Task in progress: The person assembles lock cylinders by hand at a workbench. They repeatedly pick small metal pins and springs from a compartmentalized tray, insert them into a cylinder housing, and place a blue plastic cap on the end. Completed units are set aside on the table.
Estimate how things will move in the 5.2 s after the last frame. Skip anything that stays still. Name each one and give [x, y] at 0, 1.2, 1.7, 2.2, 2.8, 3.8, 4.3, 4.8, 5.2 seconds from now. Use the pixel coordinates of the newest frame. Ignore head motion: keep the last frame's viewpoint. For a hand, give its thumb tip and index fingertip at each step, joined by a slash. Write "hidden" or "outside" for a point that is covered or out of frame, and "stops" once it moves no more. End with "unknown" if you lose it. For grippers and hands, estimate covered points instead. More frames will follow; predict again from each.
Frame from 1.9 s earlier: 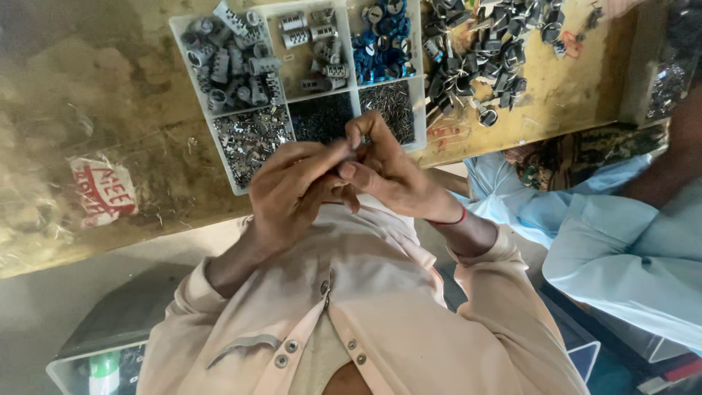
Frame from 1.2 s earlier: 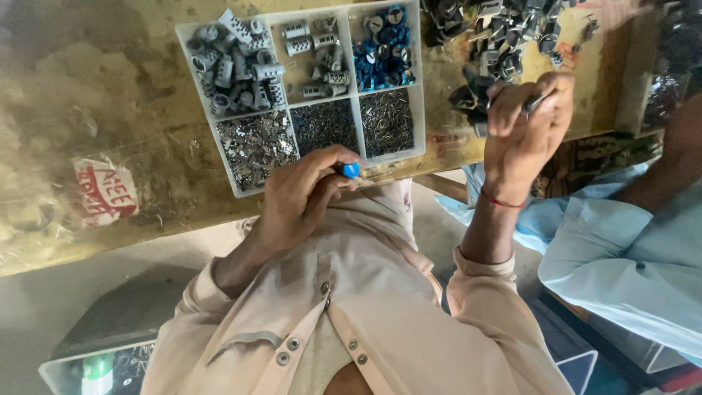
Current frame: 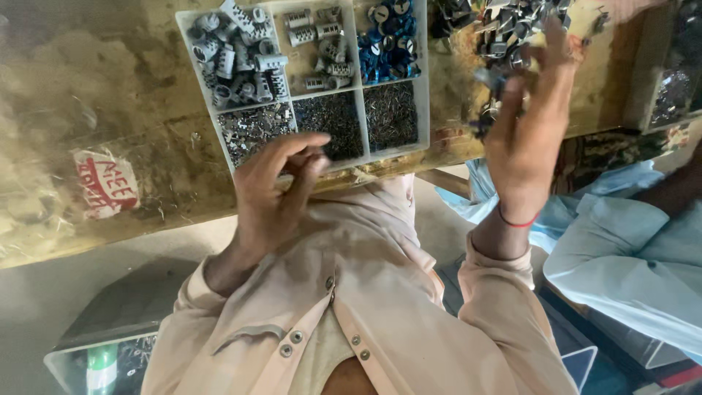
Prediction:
small metal shutter plate: hidden [324, 161] [317, 158] [318, 155] [348, 156] [336, 182] [332, 181] [326, 181] [323, 197]
thin metal pin: hidden hidden hidden hidden hidden [384, 137] [338, 182] [327, 180] [324, 196]
left hand: [325, 157]/[325, 131] [315, 165]/[316, 150] [310, 162]/[309, 147] [314, 160]/[315, 149] [341, 160]/[341, 150] [333, 185]/[331, 178] [326, 183]/[330, 174] [321, 183]/[324, 178] [314, 201]/[321, 193]
right hand: [533, 82]/[535, 56] [333, 155]/[327, 154] [322, 158]/[325, 150] [366, 126]/[366, 119] [390, 117]/[393, 106] [390, 140]/[390, 138] [341, 186]/[346, 179] [336, 181]/[335, 176] [328, 201]/[328, 188]

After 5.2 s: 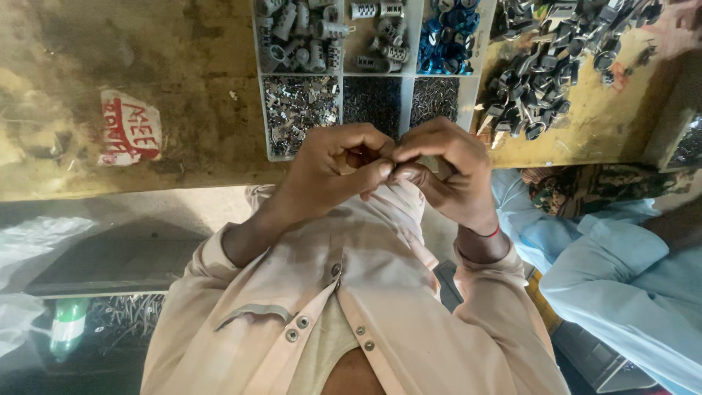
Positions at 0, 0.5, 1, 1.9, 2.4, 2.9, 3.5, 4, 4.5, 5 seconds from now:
small metal shutter plate: [393, 163] [392, 164] [389, 159] [376, 172] hidden hidden hidden hidden hidden hidden
grey slotted cylinder housing: hidden [397, 62] [402, 137] [384, 169] [376, 163] [359, 164] [370, 147] [364, 140] [372, 162] [368, 148]
blue round cap: hidden hidden hidden hidden hidden hidden [452, 68] [370, 140] [378, 165] [377, 150]
left hand: [382, 167]/[389, 160] [385, 166]/[389, 159] [380, 159]/[387, 152] [371, 174]/[362, 174] [375, 182]/[371, 156] [361, 173]/[363, 156] [349, 158]/[368, 149] [354, 176]/[364, 150] [375, 163]/[384, 147] [381, 155]/[385, 134]
right hand: [397, 171]/[404, 154] [403, 69]/[400, 54] [395, 145]/[403, 109] [392, 170]/[381, 164] [377, 168]/[375, 144] [441, 41]/[438, 32] [449, 68]/[443, 59] [381, 142]/[383, 128] [389, 166]/[387, 132] [505, 106]/[508, 99]

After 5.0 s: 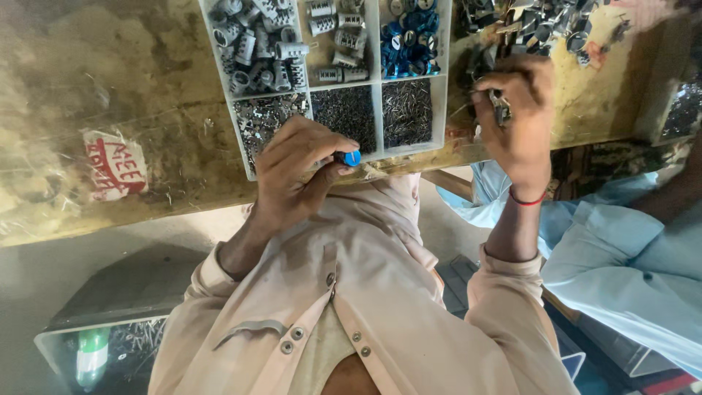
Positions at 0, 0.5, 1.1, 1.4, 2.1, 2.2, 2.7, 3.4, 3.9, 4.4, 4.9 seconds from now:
grey slotted cylinder housing: [340, 157] [370, 164] hidden hidden [457, 75] [448, 74] stops
blue round cap: [351, 158] [380, 165] hidden hidden hidden [459, 79] stops
black-headed keys: [499, 106] [467, 134] [421, 174] [404, 202] hidden hidden hidden hidden hidden hidden hidden
small metal shutter plate: hidden hidden hidden hidden hidden hidden hidden [316, 145] [354, 143] [346, 164] [348, 162]
left hand: [352, 163]/[351, 142] [374, 176]/[378, 149] [375, 193]/[385, 166] [372, 210]/[368, 197] [293, 164]/[286, 152] [307, 173]/[282, 152] [280, 163]/[274, 152] [311, 152]/[309, 137] [340, 150]/[344, 135] [339, 169]/[338, 153] [343, 165]/[344, 157]
right hand: [483, 96]/[484, 89] [472, 165]/[469, 158] [410, 183]/[383, 172] [396, 203]/[350, 205] [457, 91]/[458, 90] [356, 155]/[358, 145] [327, 155]/[334, 145] [344, 142]/[347, 131] [365, 146]/[360, 144] [349, 165]/[361, 142] [398, 129]/[403, 124]

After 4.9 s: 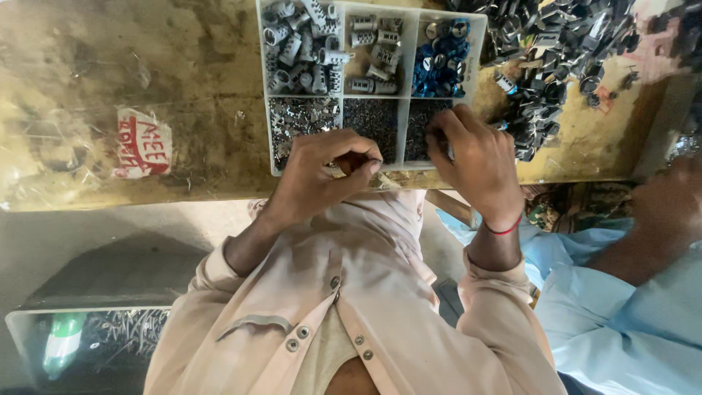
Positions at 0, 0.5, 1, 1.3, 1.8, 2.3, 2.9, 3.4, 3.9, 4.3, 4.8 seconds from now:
small metal shutter plate: [380, 161] [395, 162] [392, 158] [387, 155] [367, 171] [375, 171] [363, 153] [364, 152] [357, 147] [358, 151] [358, 160]
grey slotted cylinder housing: hidden hidden hidden hidden hidden [372, 56] [374, 150] [374, 149] [365, 149] [366, 151] [365, 161]
left hand: [374, 165]/[376, 156] [387, 165]/[391, 156] [383, 161]/[388, 149] [379, 160]/[382, 151] [362, 176]/[367, 172] [367, 174]/[371, 171] [360, 156]/[355, 155] [362, 154]/[357, 156] [353, 149]/[349, 150] [352, 152]/[345, 155] [355, 160]/[344, 163]
right hand: [430, 135]/[436, 131] [401, 167]/[406, 159] [399, 165]/[405, 157] [389, 163]/[401, 150] [391, 134]/[393, 124] [372, 69]/[366, 39] [403, 151]/[375, 131] [397, 146]/[372, 131] [382, 153]/[363, 137] [381, 152]/[366, 138] [382, 163]/[366, 149]

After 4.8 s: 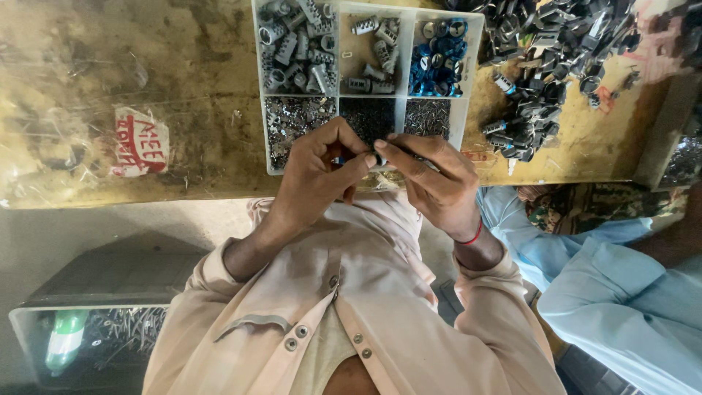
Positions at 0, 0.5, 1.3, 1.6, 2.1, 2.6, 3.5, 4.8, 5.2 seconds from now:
small metal shutter plate: [374, 157] [375, 173] [377, 166] [372, 159] hidden hidden hidden hidden hidden
grey slotted cylinder housing: [381, 158] [384, 173] [383, 167] [380, 160] [371, 140] [368, 151] [375, 160] [377, 157] [375, 164]
blue round cap: hidden hidden hidden hidden hidden hidden hidden [416, 146] [392, 160]
left hand: [371, 157]/[359, 161] [370, 174]/[357, 177] [374, 165]/[362, 168] [366, 159]/[360, 162] [370, 161]/[366, 139] [366, 158]/[368, 146] [364, 165]/[374, 156] [358, 189]/[375, 164] [359, 201]/[370, 173]
right hand: [398, 161]/[383, 146] [401, 173]/[386, 160] [406, 167]/[386, 156] [408, 167]/[386, 146] [378, 155]/[380, 138] [428, 47]/[427, 33] [451, 30]/[445, 16] [424, 140]/[423, 129] [402, 161]/[394, 149]

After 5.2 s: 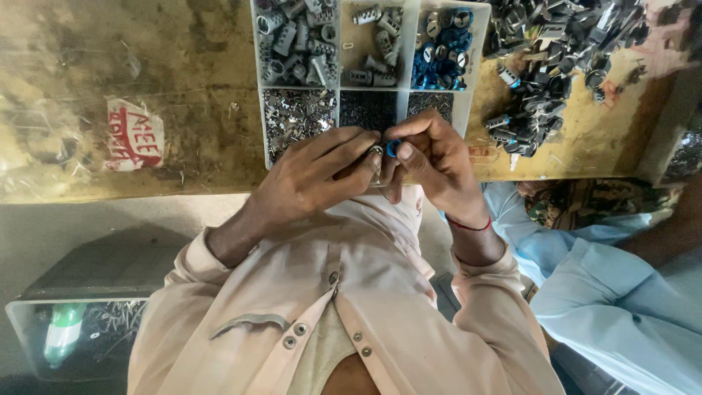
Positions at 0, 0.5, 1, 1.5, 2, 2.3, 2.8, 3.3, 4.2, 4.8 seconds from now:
grey slotted cylinder housing: [375, 151] [351, 152] [330, 153] [335, 156] [395, 178] [395, 178] [395, 177] [395, 177] hidden hidden
blue round cap: [393, 148] [367, 174] [341, 153] [345, 158] [403, 179] [401, 177] [394, 192] [402, 176] hidden hidden
black-headed keys: hidden hidden [540, 114] [580, 119] [431, 181] [445, 169] [426, 183] [416, 174] hidden hidden
left hand: [359, 190]/[370, 161] [373, 184]/[372, 148] [334, 155]/[342, 139] [339, 159]/[350, 145] [387, 184]/[406, 163] [382, 184]/[402, 162] [385, 204]/[402, 181] [392, 197]/[402, 164] [300, 144]/[294, 134] [364, 146]/[370, 134]
right hand: [403, 149]/[395, 137] [373, 174]/[378, 145] [538, 123]/[539, 105] [589, 122]/[598, 116] [423, 183]/[427, 159] [430, 182]/[445, 155] [426, 197]/[415, 164] [422, 180]/[425, 152] [373, 140]/[373, 132] [383, 141]/[373, 144]

